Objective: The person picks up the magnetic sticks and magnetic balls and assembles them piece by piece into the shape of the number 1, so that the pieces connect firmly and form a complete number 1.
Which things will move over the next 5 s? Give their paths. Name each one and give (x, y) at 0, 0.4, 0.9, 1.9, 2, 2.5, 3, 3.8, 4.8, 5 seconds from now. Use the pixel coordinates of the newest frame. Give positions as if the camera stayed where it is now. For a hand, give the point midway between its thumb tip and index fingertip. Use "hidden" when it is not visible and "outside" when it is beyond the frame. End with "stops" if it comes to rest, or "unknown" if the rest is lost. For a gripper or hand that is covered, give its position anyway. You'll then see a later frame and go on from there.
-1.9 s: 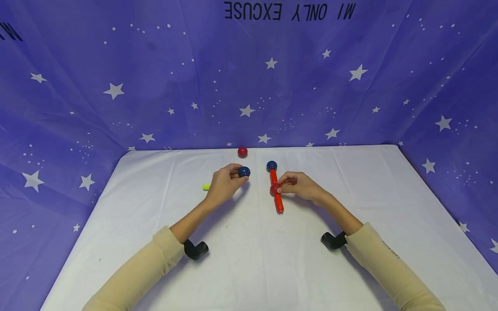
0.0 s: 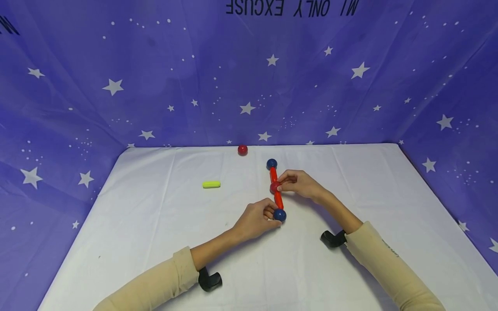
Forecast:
yellow magnetic stick: (211, 184) (211, 184) (211, 184) (211, 184) (211, 184) (211, 184) (211, 184) (213, 184) (241, 202) (247, 207)
left hand: (279, 219) (279, 219) (279, 220) (277, 218) (274, 215) (232, 185) (211, 182) (211, 185) (240, 203) (246, 207)

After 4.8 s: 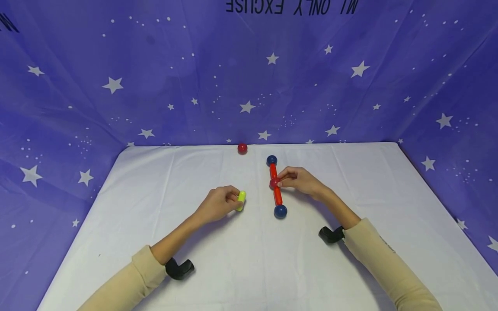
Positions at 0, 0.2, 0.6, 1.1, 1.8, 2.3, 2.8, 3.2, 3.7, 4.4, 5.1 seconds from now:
yellow magnetic stick: (241, 200) (247, 205) (259, 217) (274, 228) (281, 230) stops
left hand: (240, 202) (245, 206) (259, 217) (274, 230) (282, 233) stops

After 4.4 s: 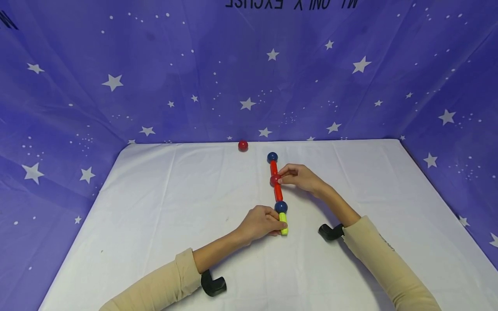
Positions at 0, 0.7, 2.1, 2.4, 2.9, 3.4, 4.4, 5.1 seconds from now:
red magnetic ball: (243, 146) (243, 146) (243, 146) (243, 146) (243, 146) (243, 145) (247, 151) (253, 165)
left hand: (283, 226) (283, 226) (249, 171) (243, 158) (242, 146) (241, 142) (246, 148) (253, 164)

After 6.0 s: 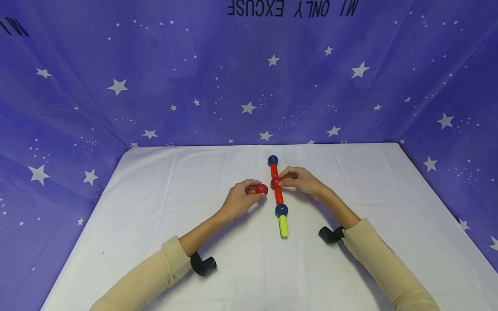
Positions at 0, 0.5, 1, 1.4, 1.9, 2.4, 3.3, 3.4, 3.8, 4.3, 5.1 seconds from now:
red magnetic ball: (262, 190) (265, 202) (268, 213) (270, 218) (271, 222) (272, 223) (272, 225) (272, 225) (271, 227) (272, 230) (274, 234)
left hand: (262, 191) (266, 203) (269, 215) (271, 219) (272, 223) (273, 226) (273, 227) (273, 228) (272, 230) (273, 232) (275, 237)
right hand: (277, 183) (278, 183) (278, 183) (278, 183) (277, 182) (277, 183) (278, 183) (278, 182) (279, 183) (287, 190) (291, 220)

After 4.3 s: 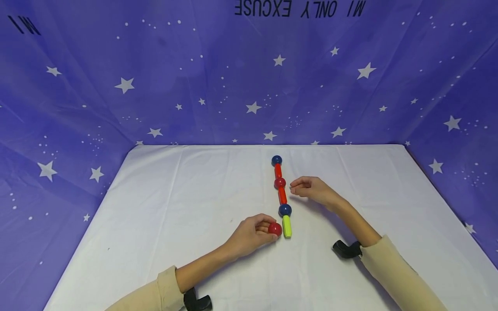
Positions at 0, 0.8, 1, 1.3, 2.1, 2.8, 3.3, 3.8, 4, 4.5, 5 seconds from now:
red magnetic ball: (275, 230) (277, 234) (277, 234) (278, 235) (282, 239) (288, 244) stops
left hand: (276, 232) (278, 237) (278, 238) (279, 239) (283, 243) (287, 248) stops
right hand: (291, 190) (295, 220) (292, 223) (288, 226) (287, 227) (287, 227) (287, 227) (287, 226) (289, 221) (288, 211) (286, 211)

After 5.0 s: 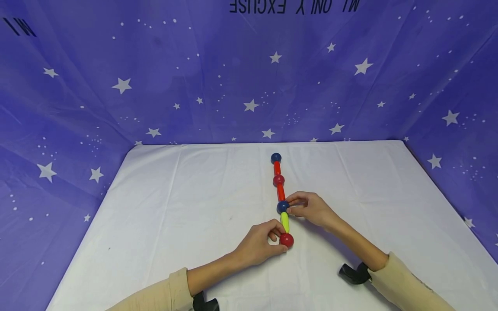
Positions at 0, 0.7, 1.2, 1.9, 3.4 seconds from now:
blue magnetic ball: (282, 207) (279, 207) (277, 207) (273, 207) (266, 207)
yellow magnetic stick: (285, 223) (283, 223) (280, 223) (275, 223) (270, 222)
red magnetic ball: (286, 240) (285, 240) (283, 240) (278, 241) (272, 241)
chain of red magnetic sticks with red and blue balls: (279, 181) (276, 181) (275, 181) (271, 180) (267, 181)
left hand: (286, 244) (284, 244) (281, 244) (277, 244) (270, 244)
right hand: (285, 208) (281, 206) (278, 207) (273, 207) (268, 208)

